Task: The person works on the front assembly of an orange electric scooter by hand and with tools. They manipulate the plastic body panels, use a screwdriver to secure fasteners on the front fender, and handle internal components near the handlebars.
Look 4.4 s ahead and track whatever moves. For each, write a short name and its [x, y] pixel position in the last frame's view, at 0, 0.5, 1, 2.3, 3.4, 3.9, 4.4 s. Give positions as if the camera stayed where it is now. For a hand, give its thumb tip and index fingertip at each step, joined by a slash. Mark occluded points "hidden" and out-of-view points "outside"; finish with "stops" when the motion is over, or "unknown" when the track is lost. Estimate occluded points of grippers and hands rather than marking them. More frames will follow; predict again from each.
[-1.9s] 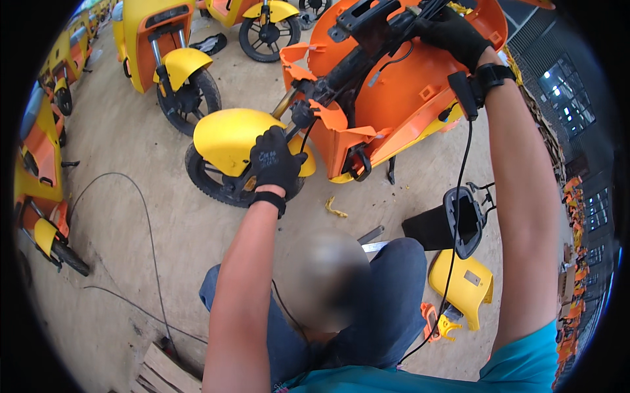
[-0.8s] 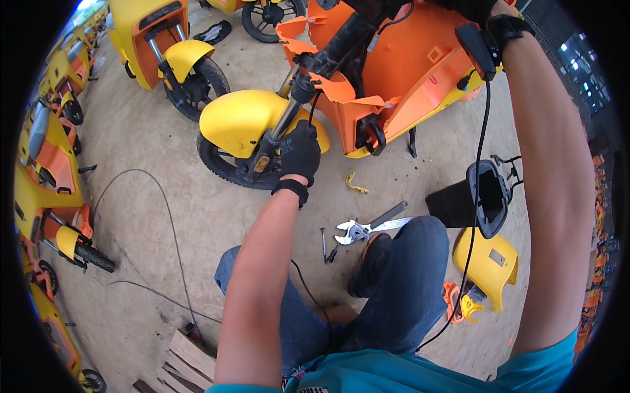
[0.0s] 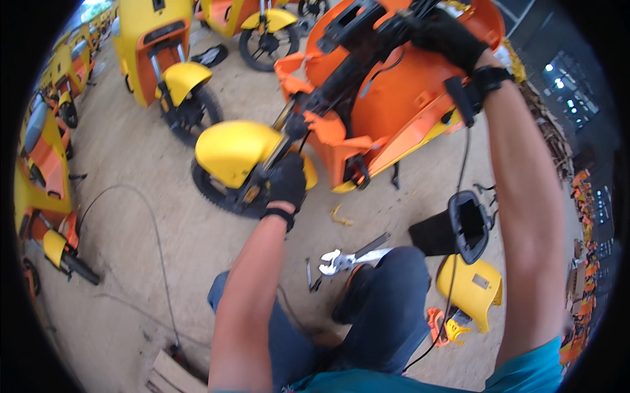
right hand: [412, 22]/[406, 17] [407, 13]/[416, 5] [390, 28]/[396, 6] [390, 33]/[401, 15] [399, 26]/[404, 12] [404, 26]/[408, 12] [409, 25]/[407, 17]

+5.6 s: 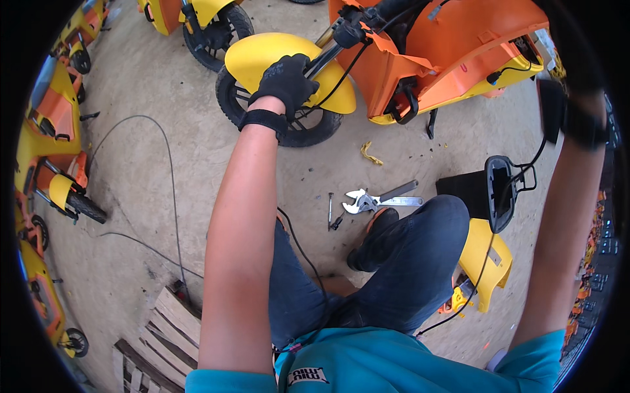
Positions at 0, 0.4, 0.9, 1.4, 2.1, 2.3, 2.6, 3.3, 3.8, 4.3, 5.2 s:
scooter front wheel and fork with yellow fender: [283, 81] [265, 86] [276, 87] [281, 87] [277, 87] [272, 86] [265, 86] [265, 87] [267, 89] [272, 86] [261, 107]
left hand: [298, 89]/[292, 69] [294, 86]/[287, 64] [286, 83]/[279, 66] [280, 91]/[274, 66] [271, 85]/[265, 68] [246, 72]/[238, 66] [219, 95]/[204, 107] [246, 125]/[244, 119] [272, 103]/[261, 98] [249, 45]/[234, 39] [237, 70]/[223, 66]
right hand: [511, 9]/outside [403, 96]/[402, 87] [402, 65]/[416, 54] [384, 72]/[401, 57] [385, 67]/[395, 62] [389, 66]/[398, 61] [391, 71]/[402, 64] [392, 76]/[405, 69] [388, 76]/[402, 65] [391, 72]/[400, 67] [397, 77]/[403, 77]

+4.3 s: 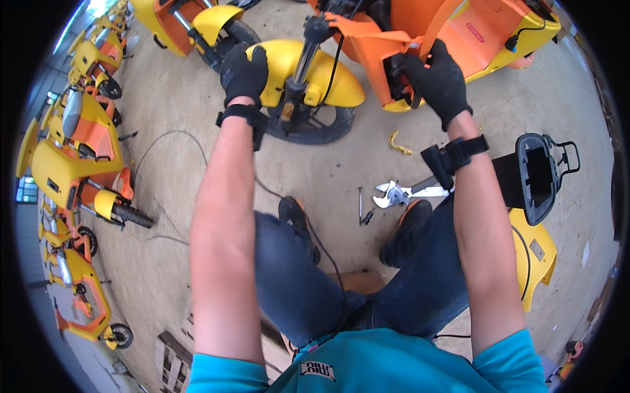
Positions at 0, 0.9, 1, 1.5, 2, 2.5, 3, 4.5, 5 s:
scooter front wheel and fork with yellow fender: [295, 83] [288, 104] [291, 107] [310, 130] [308, 129] [299, 121] [291, 110] [283, 105] [275, 103]
left hand: [262, 48]/[249, 44] [256, 73]/[245, 70] [263, 84]/[247, 80] [310, 129]/[289, 97] [328, 160]/[312, 106] [296, 153]/[300, 90] [307, 116]/[298, 74] [325, 95]/[316, 75] [333, 94]/[333, 76]
right hand: [405, 53]/[417, 45] [412, 57]/[423, 56] [416, 61]/[427, 60] [418, 79]/[433, 76] [420, 81]/[431, 76] [426, 82]/[433, 80] [412, 71]/[421, 68] [406, 67]/[419, 63] [417, 126]/[419, 119]

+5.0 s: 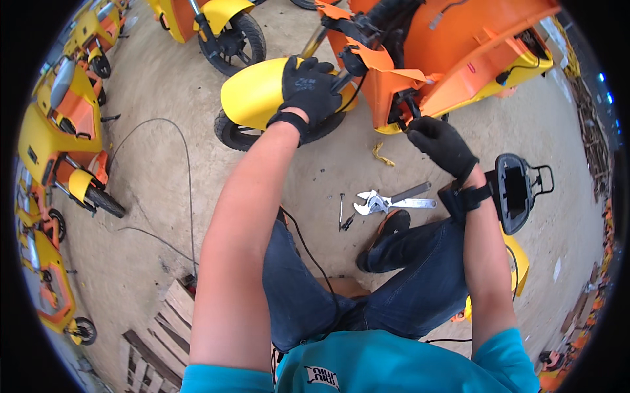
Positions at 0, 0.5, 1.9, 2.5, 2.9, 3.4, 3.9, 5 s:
scooter front wheel and fork with yellow fender: [278, 98] [273, 102] [290, 104] [279, 113] [278, 101] [276, 104] stops
left hand: [335, 97]/[337, 81] [336, 95]/[336, 80] [331, 97]/[327, 80] [341, 79]/[342, 70] [343, 91]/[342, 79] [343, 98]/[342, 85] [341, 102]/[341, 89] [341, 84]/[341, 75]
right hand: [411, 135]/[412, 130] [376, 116]/[389, 116] [370, 138]/[379, 120] [393, 138]/[397, 116] [381, 121]/[395, 118] [372, 104]/[393, 100] [371, 95]/[390, 96] [366, 87]/[380, 85]

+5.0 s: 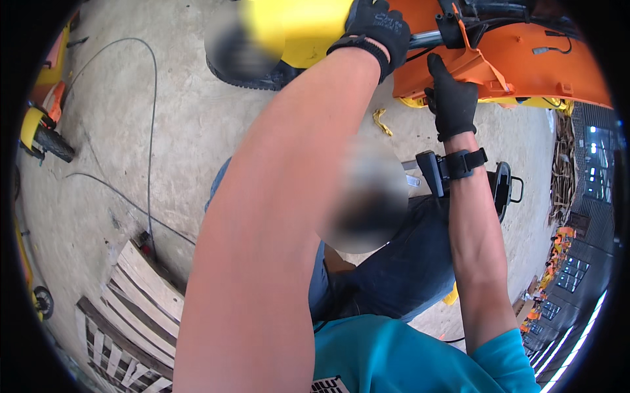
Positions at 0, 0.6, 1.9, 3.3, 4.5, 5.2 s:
scooter front wheel and fork with yellow fender: [300, 31] [299, 28] [332, 23] [346, 56] [330, 32] [351, 39]
long silver driver bit: [330, 173] [330, 173] [330, 173] hidden hidden [353, 150]
left hand: [398, 42]/[396, 32] [396, 43]/[394, 33] [392, 54]/[393, 34] [381, 50]/[379, 33] [406, 63]/[400, 45] [395, 54]/[392, 40]
right hand: [431, 58]/[438, 61] [427, 65]/[446, 68] [409, 88]/[404, 77] [400, 83]/[394, 70] [326, 161]/[329, 164] [315, 161]/[319, 161]

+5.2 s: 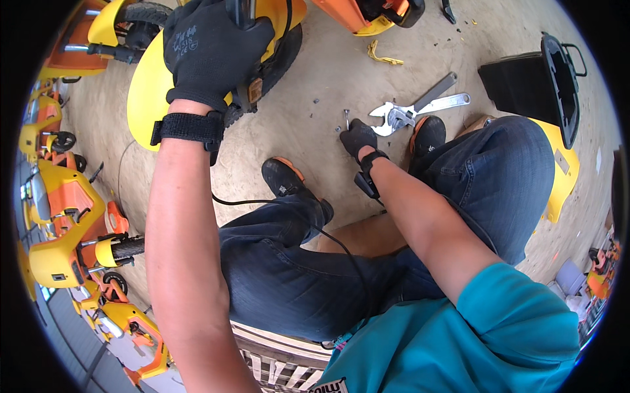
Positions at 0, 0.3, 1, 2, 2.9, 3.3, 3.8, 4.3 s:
long silver driver bit: [348, 122] [330, 106] [351, 149] [358, 125] stops
short black screwdriver bit: hidden hidden hidden [374, 145] [275, 82] stops
left hand: [262, 20]/[247, 9] [259, 23]/[239, 8] [255, 22]/outside [256, 24]/outside [260, 19]/outside [261, 19]/outside [260, 22]/[244, 2] [258, 23]/[236, 14]
right hand: [343, 133]/[349, 130] [325, 95]/[323, 98] [363, 130]/[356, 139] [367, 151]/[379, 151] [286, 85]/[279, 95] [283, 85]/[274, 95] [284, 84]/[275, 94] [285, 78]/[282, 91]

